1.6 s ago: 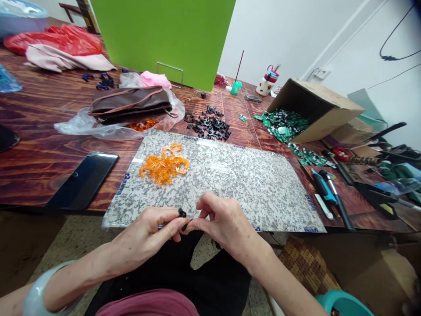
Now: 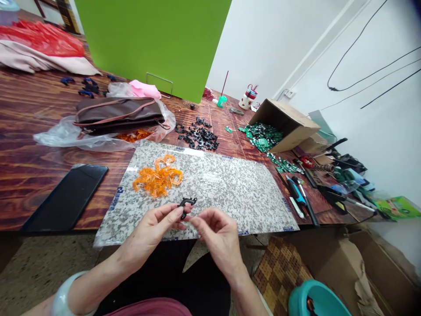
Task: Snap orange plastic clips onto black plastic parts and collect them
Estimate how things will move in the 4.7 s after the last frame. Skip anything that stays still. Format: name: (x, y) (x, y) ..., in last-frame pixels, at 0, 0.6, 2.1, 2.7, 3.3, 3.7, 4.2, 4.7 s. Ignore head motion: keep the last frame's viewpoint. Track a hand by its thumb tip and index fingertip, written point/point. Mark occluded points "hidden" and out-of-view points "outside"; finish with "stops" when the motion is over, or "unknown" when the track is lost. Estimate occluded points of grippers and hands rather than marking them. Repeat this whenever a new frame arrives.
black plastic part: (187, 204) (198, 213) (165, 206) (165, 201) (169, 202) (175, 204) (181, 211) (183, 214)
orange plastic clip: hidden hidden (177, 162) (198, 187) (193, 209) (192, 208) (181, 212) (182, 215)
left hand: (185, 209)/(190, 212) (199, 218)/(199, 231) (165, 209)/(166, 214) (162, 205)/(167, 207) (167, 206)/(171, 209) (173, 207)/(176, 212) (177, 216)/(189, 216) (178, 220)/(189, 224)
right hand: (191, 217)/(195, 221) (209, 213)/(205, 219) (175, 157)/(173, 159) (194, 189)/(195, 188) (197, 204)/(192, 204) (198, 206)/(195, 206) (193, 213)/(186, 211) (195, 216)/(187, 214)

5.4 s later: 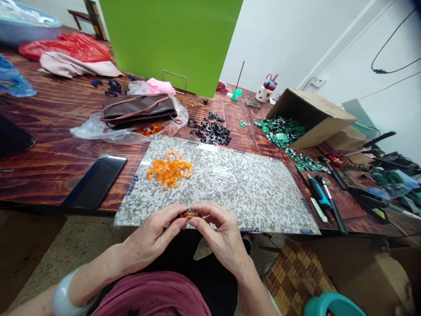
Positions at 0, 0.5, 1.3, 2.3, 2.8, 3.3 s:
black plastic part: (190, 213) (192, 217) (246, 191) (262, 196) (262, 196) hidden
orange plastic clip: (190, 215) (191, 220) (246, 191) (264, 195) (264, 195) hidden
bunch of black plastic parts: (218, 139) (218, 139) (218, 139) (215, 131) (210, 134) (231, 136)
left hand: (187, 219)/(193, 223) (187, 223)/(190, 232) (184, 203)/(188, 196) unknown
right hand: (191, 219)/(188, 213) (194, 221)/(190, 223) (250, 190)/(247, 193) (202, 138)/(215, 129) (206, 136)/(208, 134) (224, 141)/(225, 142)

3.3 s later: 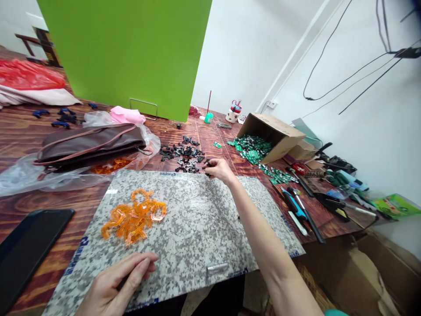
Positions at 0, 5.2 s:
bunch of black plastic parts: (207, 164) (224, 206)
right hand: (201, 168)/(203, 169) (182, 168)/(184, 168)

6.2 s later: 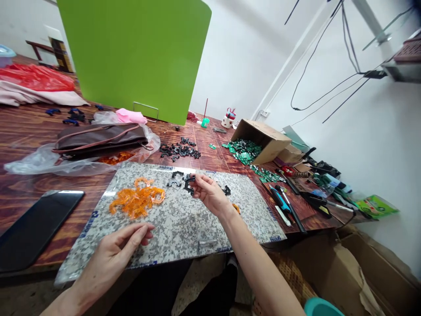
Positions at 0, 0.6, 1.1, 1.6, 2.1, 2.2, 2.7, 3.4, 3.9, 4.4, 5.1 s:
black plastic part: (191, 180) (164, 255) (163, 237) (166, 234) (168, 236) (168, 236) (168, 234) (167, 235) (167, 234) (165, 233) (164, 242)
left hand: (150, 232)/(153, 229) (165, 255)/(175, 266) (159, 233)/(170, 232) (165, 235)/(176, 235) (169, 238)/(167, 259) (170, 238)/(165, 260) (170, 236)/(177, 243) (169, 237)/(168, 253) (168, 236)/(171, 248) (164, 234)/(168, 248) (161, 245)/(158, 267)
right hand: (195, 176)/(190, 179) (164, 241)/(158, 246) (199, 209)/(198, 213) (168, 252)/(164, 262) (170, 252)/(167, 263) (170, 252)/(167, 263) (166, 252)/(164, 263) (164, 251)/(163, 264) (163, 251)/(163, 264) (167, 246)/(165, 254) (169, 250)/(169, 259)

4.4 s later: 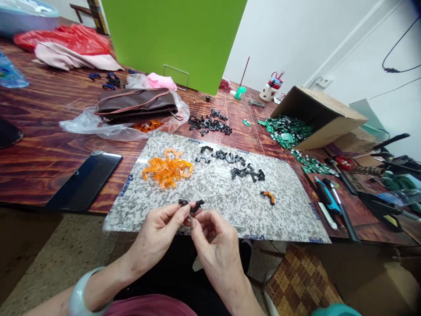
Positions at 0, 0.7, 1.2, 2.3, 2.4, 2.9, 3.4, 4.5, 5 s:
black plastic part: (193, 207) (191, 216) (187, 228) (188, 217) (187, 216) (190, 209) stops
left hand: (191, 209)/(195, 222) (188, 219)/(185, 237) (189, 229)/(185, 250) (191, 219)/(194, 232) (190, 217)/(196, 226) (193, 210)/(197, 219) (194, 210)/(197, 220) (193, 208)/(194, 220) (194, 210)/(196, 224)
right hand: (195, 222)/(191, 227) (196, 224)/(196, 233) (191, 233)/(204, 237) (201, 218)/(193, 215) (201, 218)/(193, 214) (193, 222)/(188, 221) (193, 221)/(184, 224) (193, 220)/(189, 222) (193, 222)/(187, 229)

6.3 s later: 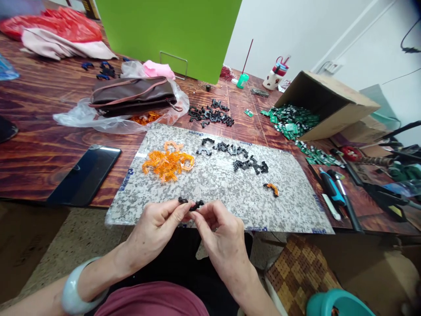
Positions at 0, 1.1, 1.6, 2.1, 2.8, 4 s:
black plastic part: (192, 205) (192, 211) (192, 206) (190, 201) (191, 196) (192, 206)
left hand: (192, 207)/(192, 223) (192, 208)/(187, 230) (193, 204)/(191, 224) (195, 202)/(199, 211) (195, 198)/(200, 204) (196, 211)/(192, 229)
right hand: (196, 213)/(197, 221) (195, 225)/(206, 213) (196, 215)/(199, 208) (200, 208)/(197, 197) (195, 209)/(191, 207) (202, 212)/(202, 218)

